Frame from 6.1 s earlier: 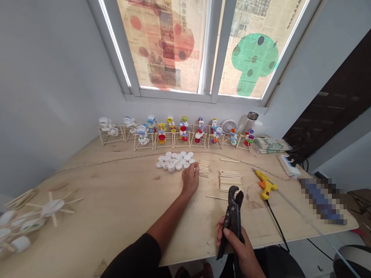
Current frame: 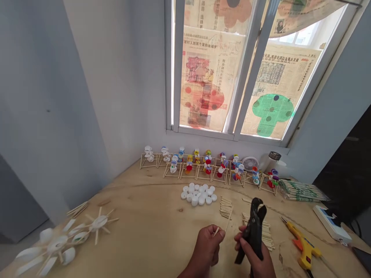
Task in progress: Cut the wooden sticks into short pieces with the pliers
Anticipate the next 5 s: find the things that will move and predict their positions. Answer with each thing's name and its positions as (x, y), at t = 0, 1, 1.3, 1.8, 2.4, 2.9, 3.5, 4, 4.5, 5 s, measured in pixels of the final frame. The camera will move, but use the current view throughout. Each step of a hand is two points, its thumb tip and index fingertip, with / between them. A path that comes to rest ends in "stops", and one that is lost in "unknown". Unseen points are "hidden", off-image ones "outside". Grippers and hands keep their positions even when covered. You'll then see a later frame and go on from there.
black cutting pliers: hidden (244, 236) (244, 238) (247, 239) (252, 244) (251, 244) (253, 244) (251, 245) (246, 246) outside
long wooden stick: (227, 225) (227, 253) (227, 255) (227, 258) (229, 262) (229, 260) (230, 259) (231, 255) (213, 243) (213, 241)
short wooden stick: (216, 231) (224, 265) (223, 268) (222, 275) (223, 277) (222, 276) (224, 274) hidden hidden hidden
left hand: (227, 229)/(220, 237) (225, 256)/(231, 268) (225, 256)/(233, 270) (226, 260)/(232, 274) (228, 260)/(236, 275) (228, 258)/(235, 273) (229, 261)/(235, 273) (229, 262)/(236, 276) (213, 246)/(218, 257) (210, 246)/(215, 253)

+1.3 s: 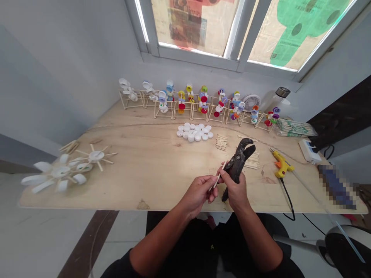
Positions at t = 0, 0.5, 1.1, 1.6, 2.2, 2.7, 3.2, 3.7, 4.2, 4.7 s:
black cutting pliers: (237, 164) (240, 164) (244, 167) (243, 168) (245, 167) (242, 168) (238, 169) (227, 187) (223, 188) (222, 187)
long wooden stick: (220, 175) (219, 177) (221, 178) (221, 177) (222, 177) (223, 174) (207, 167) (207, 166) (217, 171) (221, 171)
left hand: (218, 175)/(224, 183) (219, 178)/(223, 185) (221, 178)/(227, 185) (221, 177)/(226, 185) (221, 178)/(226, 185) (221, 179)/(226, 186) (208, 169)/(212, 176) (205, 170)/(210, 174) (212, 175)/(214, 181) (213, 174)/(215, 183)
right hand: (222, 170)/(223, 164) (225, 171)/(227, 166) (227, 172)/(229, 169) (225, 173)/(228, 168) (226, 172)/(228, 168) (226, 172)/(229, 168) (223, 175)/(224, 169) (220, 201)/(218, 195) stops

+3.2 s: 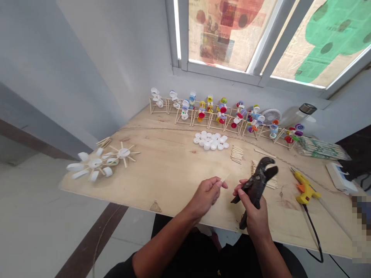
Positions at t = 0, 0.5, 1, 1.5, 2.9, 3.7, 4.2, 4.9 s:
black cutting pliers: (257, 186) (243, 204) (239, 205) (238, 203) (235, 200) (235, 200) (235, 197) (233, 197)
long wooden stick: (224, 179) (225, 178) (234, 185) (239, 186) (236, 184) (238, 183) (238, 181) (237, 180)
left hand: (226, 182)/(228, 189) (223, 182)/(227, 187) (230, 188)/(230, 195) (230, 188)/(231, 197) (231, 185)/(229, 194) (228, 185)/(228, 189) (227, 180)/(226, 181) (227, 182)/(228, 184)
right hand: (240, 190)/(241, 184) (235, 219)/(232, 211) (234, 221)/(232, 215) (232, 220)/(230, 212) (230, 212)/(231, 216) (230, 211)/(230, 214) (230, 208)/(230, 212) (227, 203)/(225, 209)

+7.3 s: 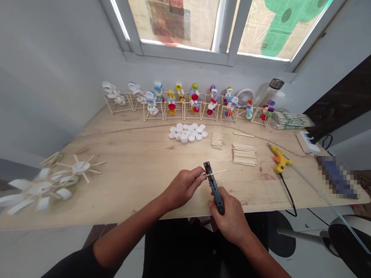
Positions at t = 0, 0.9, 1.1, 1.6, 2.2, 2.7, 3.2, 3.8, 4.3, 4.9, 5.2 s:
black cutting pliers: (214, 188) (210, 183) (210, 183) (213, 189) (215, 192) (215, 194) (216, 194) (217, 199) (216, 199) (214, 193) (213, 190)
long wooden stick: (214, 173) (211, 167) (211, 167) (213, 171) (214, 173) (216, 176) (216, 176) (217, 181) (217, 182) (215, 174) (214, 171)
left hand: (205, 177)/(201, 185) (202, 172)/(202, 172) (201, 174)/(201, 173) (203, 179)/(202, 178) (201, 178)/(203, 177) (204, 184)/(205, 184) (205, 185)/(206, 184) (207, 190)/(208, 198) (206, 189)/(206, 199) (205, 182)/(204, 188) (202, 181)/(204, 177)
right hand: (213, 203)/(211, 199) (210, 195)/(211, 197) (210, 197)/(210, 198) (212, 205)/(211, 201) (208, 212)/(208, 208) (213, 210)/(212, 205) (214, 212)/(213, 206) (218, 212)/(215, 200) (217, 213)/(213, 203) (215, 205)/(216, 207) (212, 203)/(213, 204)

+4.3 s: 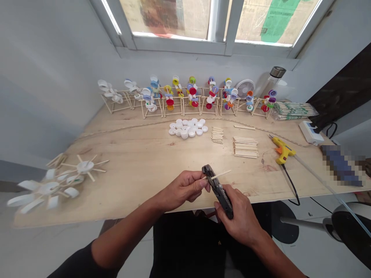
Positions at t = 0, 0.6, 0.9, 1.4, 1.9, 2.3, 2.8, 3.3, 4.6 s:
black cutting pliers: (219, 192) (216, 185) (215, 183) (214, 180) (208, 176) (230, 174) (243, 177) (243, 177) (249, 180)
long wooden stick: (219, 175) (216, 167) (215, 164) (214, 163) (208, 162) (209, 153) hidden hidden hidden
short wooden stick: hidden hidden hidden hidden hidden (201, 161) (212, 153) hidden (220, 151)
left hand: (207, 182)/(208, 192) (206, 176)/(206, 181) (203, 174)/(205, 171) (203, 172)/(205, 172) (197, 168)/(199, 166) (201, 164)/(202, 163) (209, 152)/(212, 153) (216, 144)/(218, 145) (223, 153)/(223, 153)
right hand: (220, 205)/(215, 196) (218, 197)/(218, 199) (215, 195)/(215, 196) (214, 193)/(215, 193) (210, 188)/(211, 189) (222, 185)/(221, 184) (234, 183)/(232, 184) (235, 183)/(232, 184) (241, 185)/(235, 185)

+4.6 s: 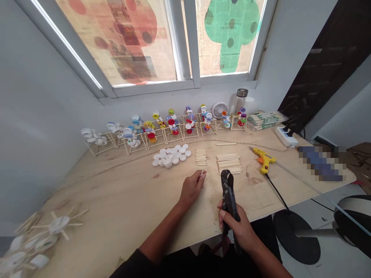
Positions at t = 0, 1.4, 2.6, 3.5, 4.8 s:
black cutting pliers: (229, 201) (236, 200) (233, 193) (226, 188) (230, 193)
long wooden stick: hidden (212, 185) (212, 194) (209, 205) (200, 198)
short wooden stick: (202, 174) hidden (202, 210) (200, 217) (190, 213)
left hand: (204, 176)/(206, 174) (204, 189)/(203, 188) (209, 199)/(208, 205) (209, 209)/(207, 212) (198, 204)/(196, 208)
right hand: (221, 209)/(218, 209) (227, 206)/(224, 203) (223, 203)/(222, 198) (214, 197)/(216, 193) (218, 203)/(219, 198)

